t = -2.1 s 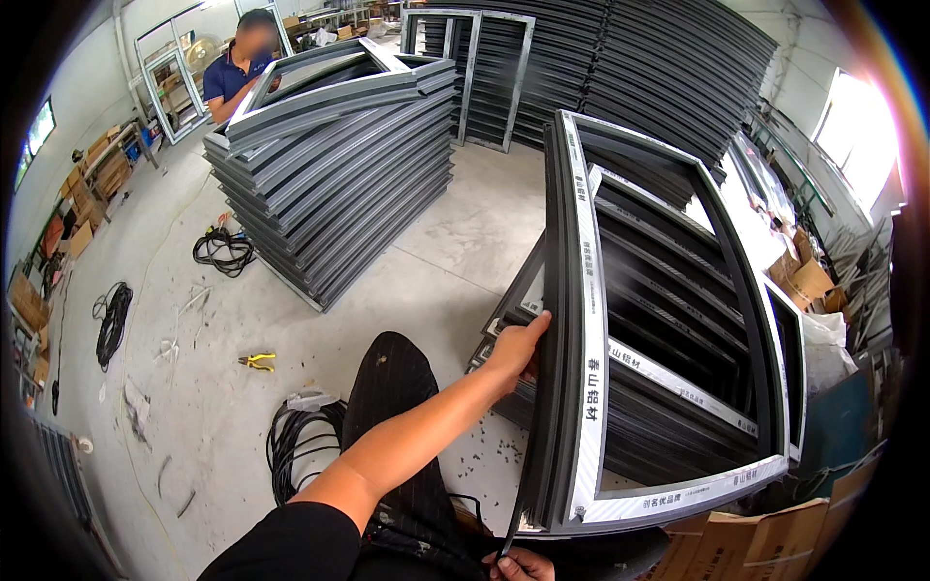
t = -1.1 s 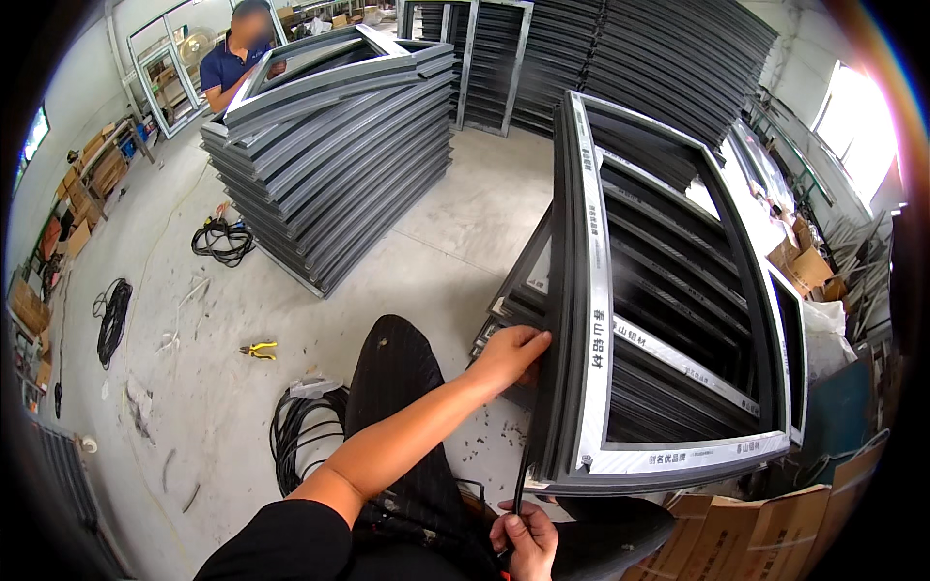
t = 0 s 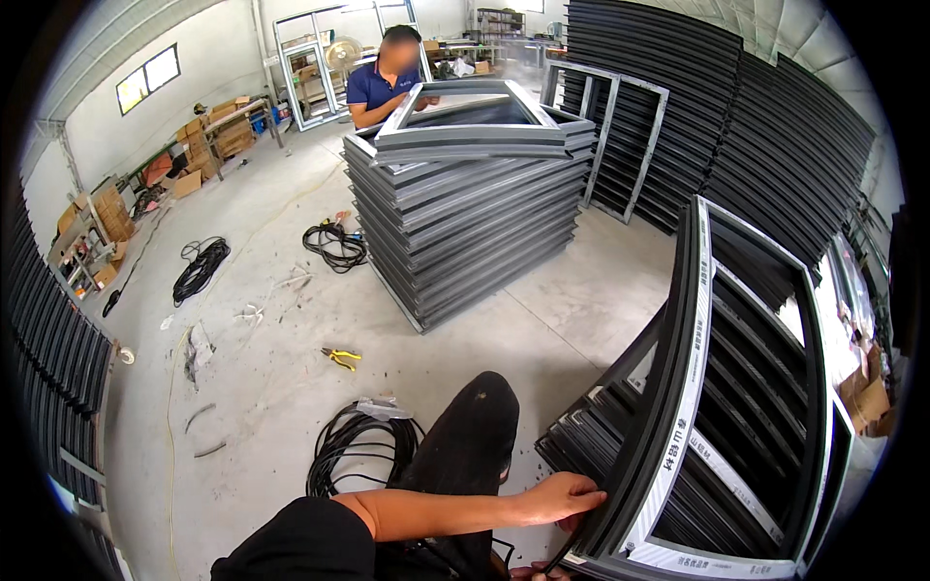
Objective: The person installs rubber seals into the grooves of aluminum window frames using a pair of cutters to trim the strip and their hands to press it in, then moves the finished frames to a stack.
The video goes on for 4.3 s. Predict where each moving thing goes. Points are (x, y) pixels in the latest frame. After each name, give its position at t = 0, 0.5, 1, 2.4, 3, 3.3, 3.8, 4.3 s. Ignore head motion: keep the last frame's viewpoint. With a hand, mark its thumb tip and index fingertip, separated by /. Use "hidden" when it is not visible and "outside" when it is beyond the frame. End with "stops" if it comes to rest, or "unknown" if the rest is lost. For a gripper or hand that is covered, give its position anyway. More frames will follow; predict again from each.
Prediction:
gray aluminum window frame with white tape: (741, 395) (741, 407) (742, 407) (736, 416) (735, 421) (736, 422) (739, 418) (736, 408)
black rubber seal strip: (558, 558) (547, 557) (544, 554) (536, 553) (547, 559) (546, 557) (547, 547) (528, 499)
left hand: (605, 494)/(589, 511) (610, 479)/(598, 492) (634, 410)/(629, 436) (582, 524)/(562, 536) (599, 487)/(596, 501) (613, 459)/(610, 478) (601, 475)/(607, 493) (597, 430)/(599, 444)
right hand: (537, 576)/(531, 569) (543, 579)/(522, 570) (536, 575)/(514, 558) (522, 570)/(512, 562) (530, 580)/(524, 579) (525, 574)/(519, 574) (716, 560)/(727, 550) (701, 517)/(699, 546)

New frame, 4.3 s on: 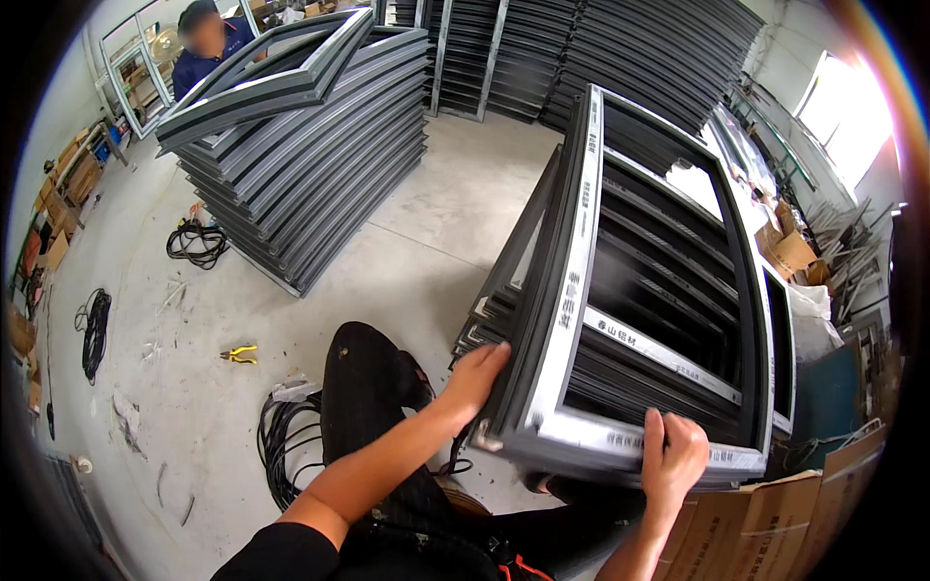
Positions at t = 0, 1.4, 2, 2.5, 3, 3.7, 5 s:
gray aluminum window frame with white tape: (654, 290) (647, 290) (650, 269) (637, 307) stops
black rubber seal strip: (461, 443) (473, 446) (479, 456) stops
orange-handled cutters: (511, 564) hidden hidden hidden hidden hidden (508, 495)
left hand: (503, 349)/(512, 361) (473, 450)/(475, 466) (478, 450)/(479, 472) (476, 458)/(478, 481) stops
right hand: (655, 416)/(664, 446) (664, 420)/(669, 439) (664, 420)/(667, 435) (571, 538)/(578, 524) (503, 556)/(522, 538) (503, 540)/(504, 524) (518, 531)/(523, 503)

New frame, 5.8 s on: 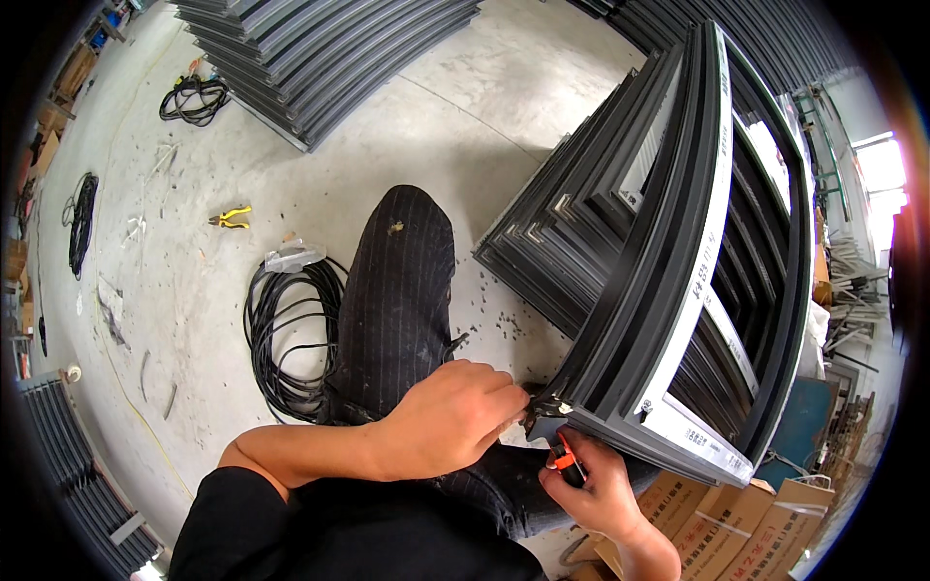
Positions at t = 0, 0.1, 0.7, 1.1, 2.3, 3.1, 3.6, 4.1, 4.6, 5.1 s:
gray aluminum window frame with white tape: (727, 269) (727, 269) (727, 269) (727, 269) (727, 269) (727, 269) (727, 269) (726, 288) (724, 287) (710, 276)
black rubber seal strip: (530, 397) (531, 397) (529, 400) (521, 400) (512, 412) (509, 415) (538, 437) (552, 451) (554, 450) (633, 453)
orange-handled cutters: (559, 450) (558, 450) (553, 444) (518, 521) hidden (515, 525) stops
left hand: (514, 420)/(515, 408) (511, 419)/(513, 409) (514, 414)/(510, 408) (521, 414)/(516, 409) (576, 333)/(559, 335) (556, 373)/(541, 366) (549, 377)/(535, 386) (548, 394)/(535, 409) (553, 404)/(542, 412) (527, 323)/(520, 334)
right hand: (547, 475)/(557, 438) (546, 475)/(556, 440) (550, 460)/(562, 432) (520, 526)/(536, 506) (477, 465)/(461, 449) (479, 463)/(467, 454) (538, 473)/(549, 454) (591, 445)/(601, 435) (585, 443)/(597, 431) (677, 503)/(702, 476)

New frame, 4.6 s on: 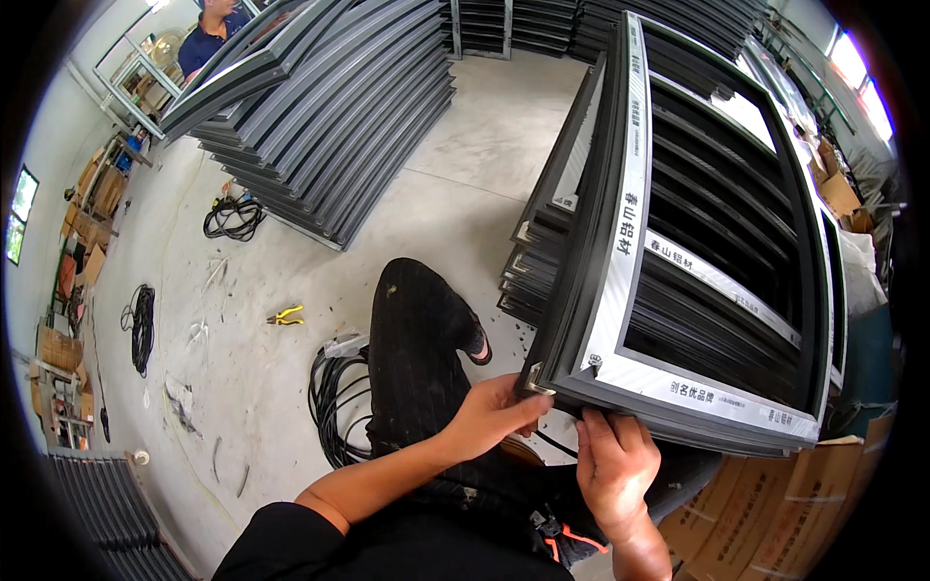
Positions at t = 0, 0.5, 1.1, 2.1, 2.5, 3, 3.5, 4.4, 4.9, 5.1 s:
gray aluminum window frame with white tape: (695, 244) (687, 242) (685, 217) (645, 196) (647, 202) (645, 205) (644, 200) (653, 198) (660, 207) (664, 215)
black rubber seal strip: (555, 442) (646, 435) (656, 409) (655, 436) (657, 443) (642, 442) (636, 460) (649, 472) (643, 470) (640, 475)
left hand: (542, 396)/(541, 409) (501, 330)/(504, 343) (476, 255)/(478, 279) (442, 163)/(443, 187) (479, 211)/(480, 239) (510, 257)/(511, 285) (431, 166)/(444, 196) (559, 326)/(559, 369) (563, 361)/(560, 381) (579, 377)/(575, 392)
right hand: (588, 431)/(593, 415) (731, 485)/(747, 446) (756, 402)/(757, 382) (691, 482)/(700, 471) (689, 482)/(695, 469) (672, 492)/(675, 481) (664, 490)/(664, 483) (663, 487)/(660, 483) (640, 493)/(655, 486) (637, 495)/(651, 490)

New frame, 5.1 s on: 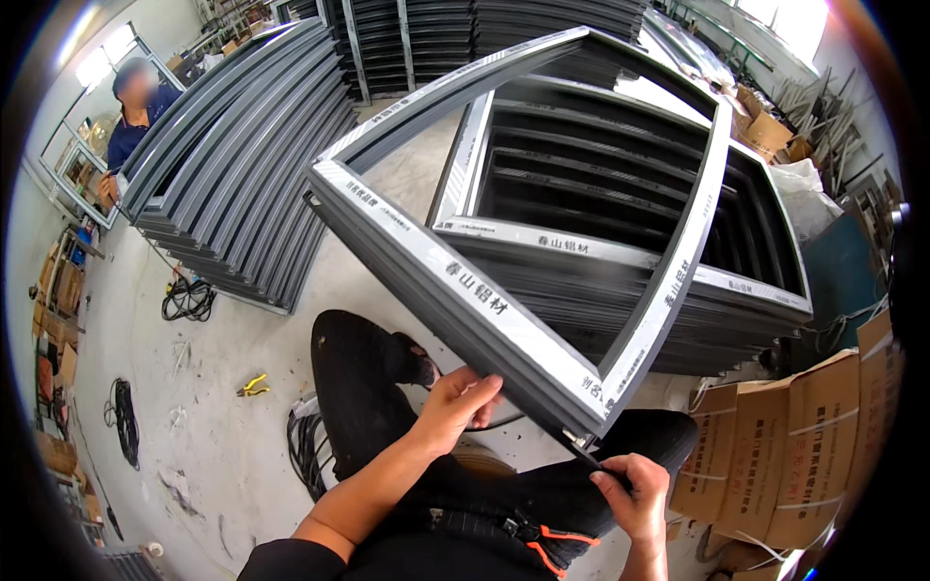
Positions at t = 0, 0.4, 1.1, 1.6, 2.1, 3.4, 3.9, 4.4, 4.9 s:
gray aluminum window frame with white tape: (541, 206) (541, 205) (540, 205) (548, 213) (548, 193) (563, 181) stops
black rubber seal strip: (589, 458) (591, 459) (581, 459) (581, 459) (580, 456) (415, 384) (425, 384) stops
orange-handled cutters: (546, 540) (546, 540) (546, 540) (546, 540) (546, 540) (546, 540) (530, 520) (552, 479) (499, 471)
left hand: (494, 378)/(499, 394) (530, 406)/(530, 428) (492, 376)/(531, 386) (496, 380)/(530, 391) (450, 342)/(478, 332) (409, 404)/(433, 410) (417, 393)/(439, 412) stops
right hand: (596, 478)/(608, 469) (597, 475)/(608, 466) (602, 527)/(606, 521) outside (622, 278)/(644, 292) (572, 283)/(583, 278) (522, 524)/(529, 503) (567, 448)/(546, 447) (504, 477)/(492, 462)

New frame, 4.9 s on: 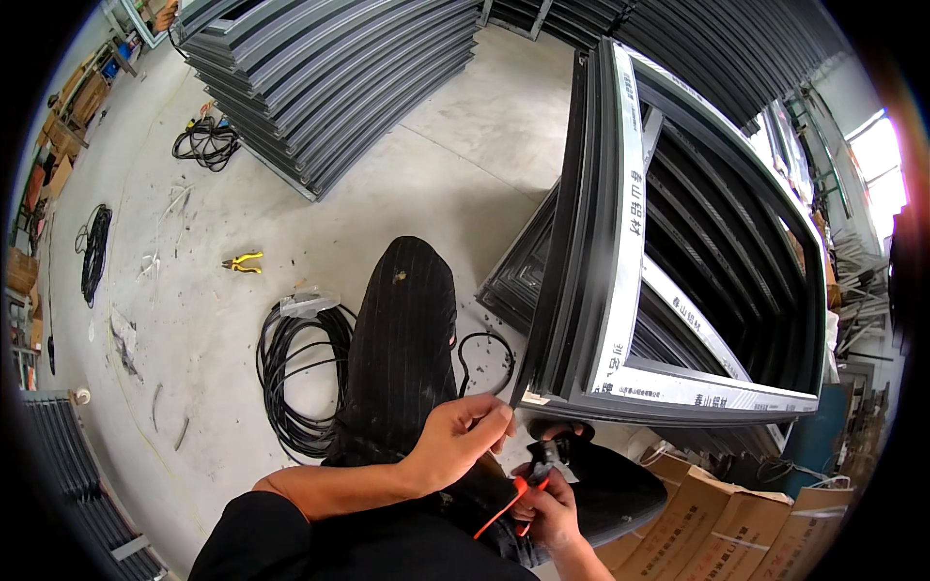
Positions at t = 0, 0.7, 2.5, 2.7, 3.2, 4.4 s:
black rubber seal strip: (514, 402) (517, 399) (506, 396) (491, 429) (515, 431) (517, 436)
orange-handled cutters: (523, 491) (530, 478) (522, 543) (540, 564) stops
left hand: (508, 414)/(511, 434) (506, 411)/(509, 432) (496, 407)/(502, 415) (494, 404)/(502, 408) (517, 347)/(516, 346) (523, 377)/(511, 391)
right hand: (527, 498)/(517, 478) (513, 502)/(513, 483) (515, 541)/(532, 523) (528, 513)/(551, 492) (516, 471)/(520, 460) (525, 482)/(535, 466)

